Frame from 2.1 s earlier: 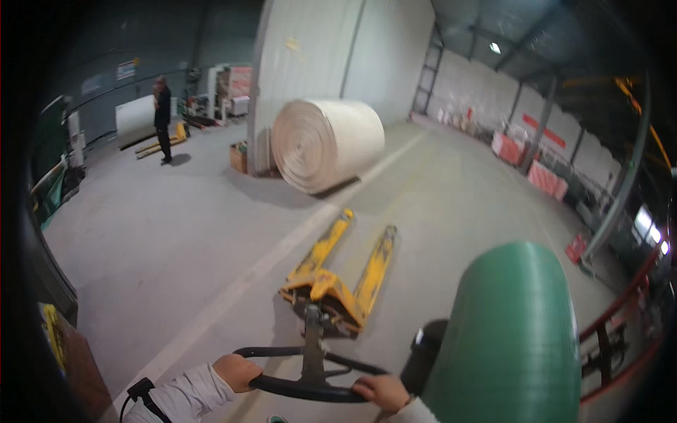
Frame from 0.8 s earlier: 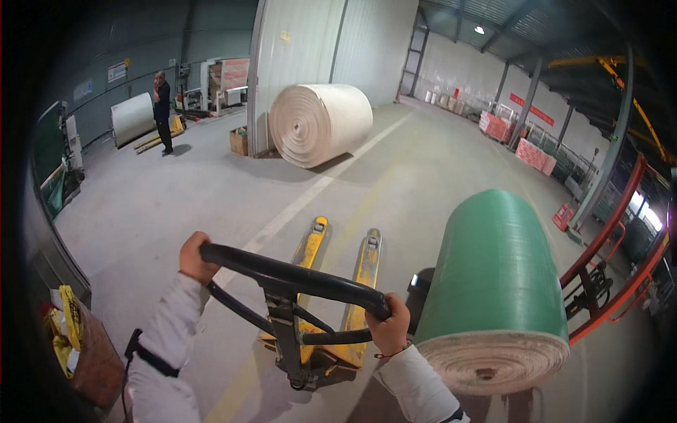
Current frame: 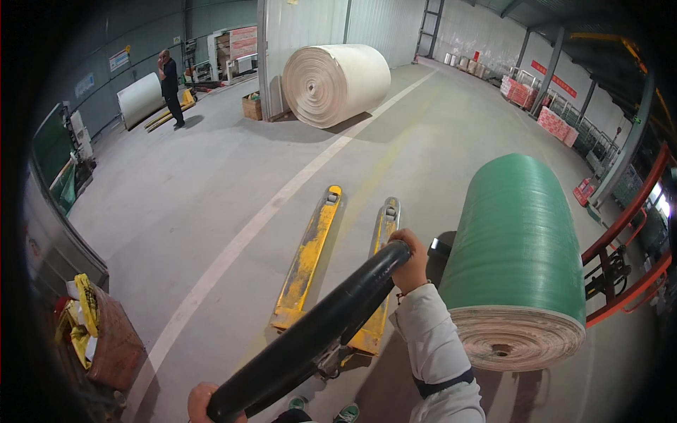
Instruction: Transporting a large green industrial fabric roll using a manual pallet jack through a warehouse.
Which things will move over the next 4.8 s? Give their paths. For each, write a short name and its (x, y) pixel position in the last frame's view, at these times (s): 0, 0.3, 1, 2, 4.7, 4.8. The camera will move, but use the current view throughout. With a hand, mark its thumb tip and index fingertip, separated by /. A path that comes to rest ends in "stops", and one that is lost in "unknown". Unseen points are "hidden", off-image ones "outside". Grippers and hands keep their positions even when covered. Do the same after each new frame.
yellow pallet jack with black handle: (326, 323) (316, 321) (309, 307) (321, 301) (310, 313) (310, 313)
left hand: (237, 406)/(214, 389) (213, 374)/(193, 354) (181, 266)/(172, 241) (233, 244)/(221, 219) (557, 353)/(565, 347) (543, 368)/(539, 365)
right hand: (385, 248)/(391, 244) (371, 243)/(376, 231) (371, 273)/(384, 260) outside unknown

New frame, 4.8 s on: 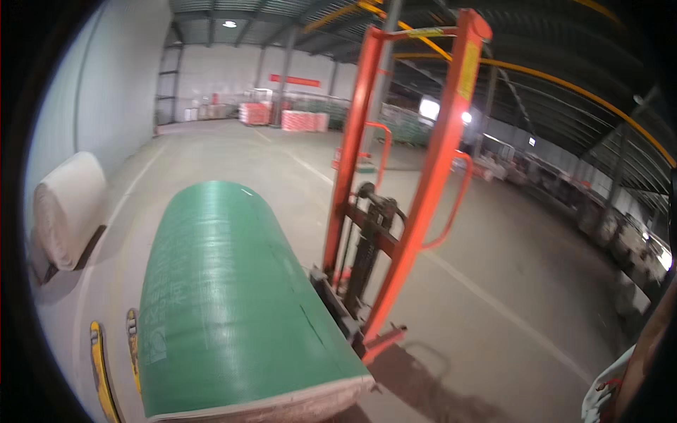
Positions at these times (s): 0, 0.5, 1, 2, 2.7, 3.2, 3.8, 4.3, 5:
large green fabric roll: (235, 307) (235, 307) (216, 319) (202, 330) (165, 328) (145, 325) (122, 324) (101, 318) (91, 325)
left hand: outside (280, 419)/outside (308, 400)/outside (344, 395)/outside (198, 413)/outside (213, 411)/outside unknown

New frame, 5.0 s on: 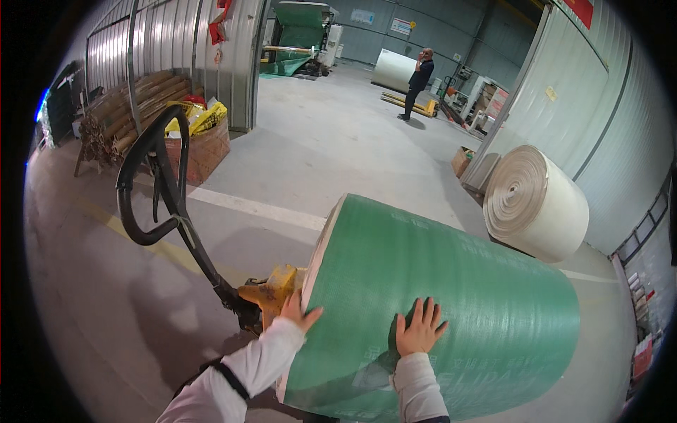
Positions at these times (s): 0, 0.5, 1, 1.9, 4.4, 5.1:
yellow pallet jack with black handle: (270, 294) (270, 294) (270, 294) (270, 294) (148, 237) (228, 285)
large green fabric roll: (434, 307) (427, 282) (426, 275) (387, 282) (259, 246) (259, 246)
left hand: (321, 313)/(297, 291) (315, 314)/(293, 300) (322, 308)/(301, 292) (279, 419)/(280, 408) (92, 250)/(99, 250) (93, 247)/(102, 248)
right hand: (403, 317)/(423, 302) (307, 298)/(303, 286) (302, 289)/(304, 288) (319, 355)/(312, 343) unknown

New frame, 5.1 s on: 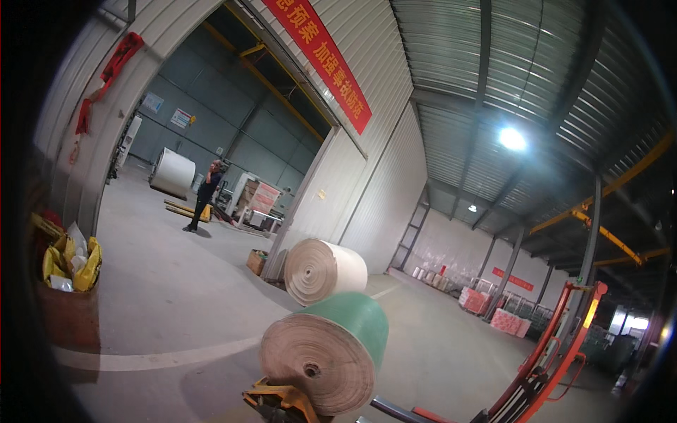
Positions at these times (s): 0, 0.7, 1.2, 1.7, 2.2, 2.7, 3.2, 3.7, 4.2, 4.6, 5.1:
yellow pallet jack with black handle: (284, 400) (284, 394) (282, 387) (285, 384) (283, 386) (292, 388) (290, 382) (292, 381) (292, 380) (293, 376) (290, 370)

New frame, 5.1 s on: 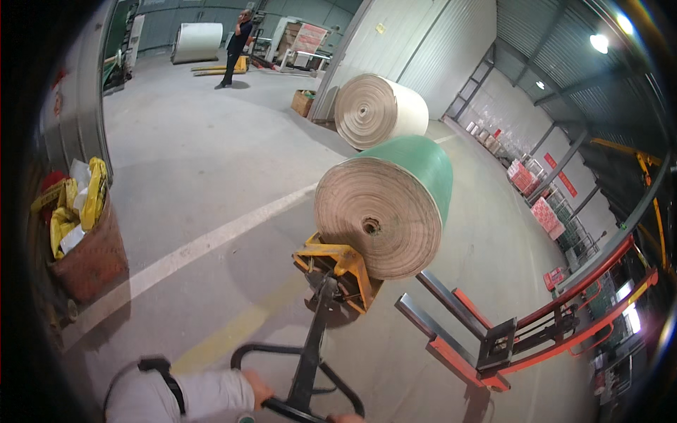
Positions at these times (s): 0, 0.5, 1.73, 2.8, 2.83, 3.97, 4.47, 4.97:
yellow pallet jack with black handle: (335, 264) (380, 249) (422, 194) (376, 153) (377, 152) (389, 131) (412, 134) (422, 137)
large green fabric roll: (385, 205) (412, 198) (422, 165) (402, 150) (403, 149) (414, 138) (428, 141) (440, 141)
left hand: (259, 403)/(264, 394) (292, 248)/(293, 251) (354, 166)/(347, 158) (345, 113)/(345, 107) (346, 110)/(347, 104) (393, 112)/(392, 109) (408, 115)/(407, 113) (429, 124)/(428, 122)
right hand: outside (402, 324)/(399, 321) (437, 182)/(438, 182) (405, 136)/(410, 136) (403, 135)/(410, 134) (427, 135)/(434, 131) (437, 136)/(443, 132) (454, 143)/(458, 141)

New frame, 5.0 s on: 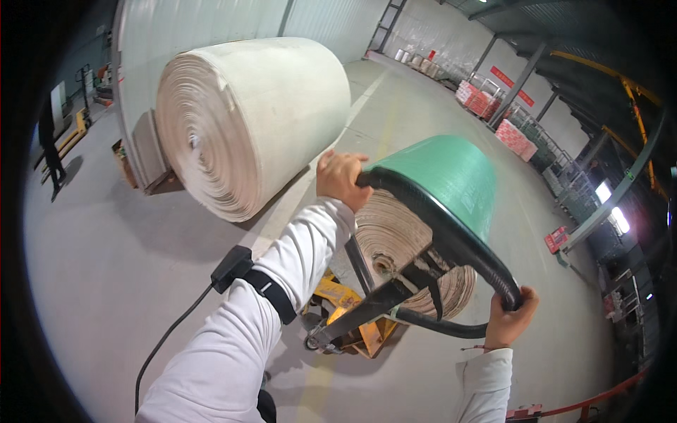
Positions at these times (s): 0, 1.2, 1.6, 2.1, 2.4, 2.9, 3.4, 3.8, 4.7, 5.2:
yellow pallet jack with black handle: (349, 309) (443, 196) (445, 187) (457, 177) (459, 170) (454, 165) (471, 158) (478, 163) (477, 156) (487, 151)
large green fabric roll: (418, 217) (464, 148) (466, 138) (478, 142) (472, 135) (465, 133) (483, 134) (487, 138) (481, 129) (489, 128)
left hand: (366, 178)/(358, 176) (462, 150)/(452, 145) (466, 151)/(462, 144) (462, 143)/(459, 137) (464, 143)/(462, 137) (469, 144)/(470, 138) (472, 138)/(472, 133) (471, 135)/(470, 132) (478, 133)/(479, 129) (478, 131)/(480, 128)
right hand: (500, 295)/(521, 289) (453, 162)/(457, 158) (452, 162)/(455, 159) (470, 158)/(470, 160) (477, 161)/(480, 160) (520, 195)/(522, 194) (515, 179)/(518, 178) (513, 171)/(517, 169) (494, 121)/(487, 115) (513, 161)/(518, 161)

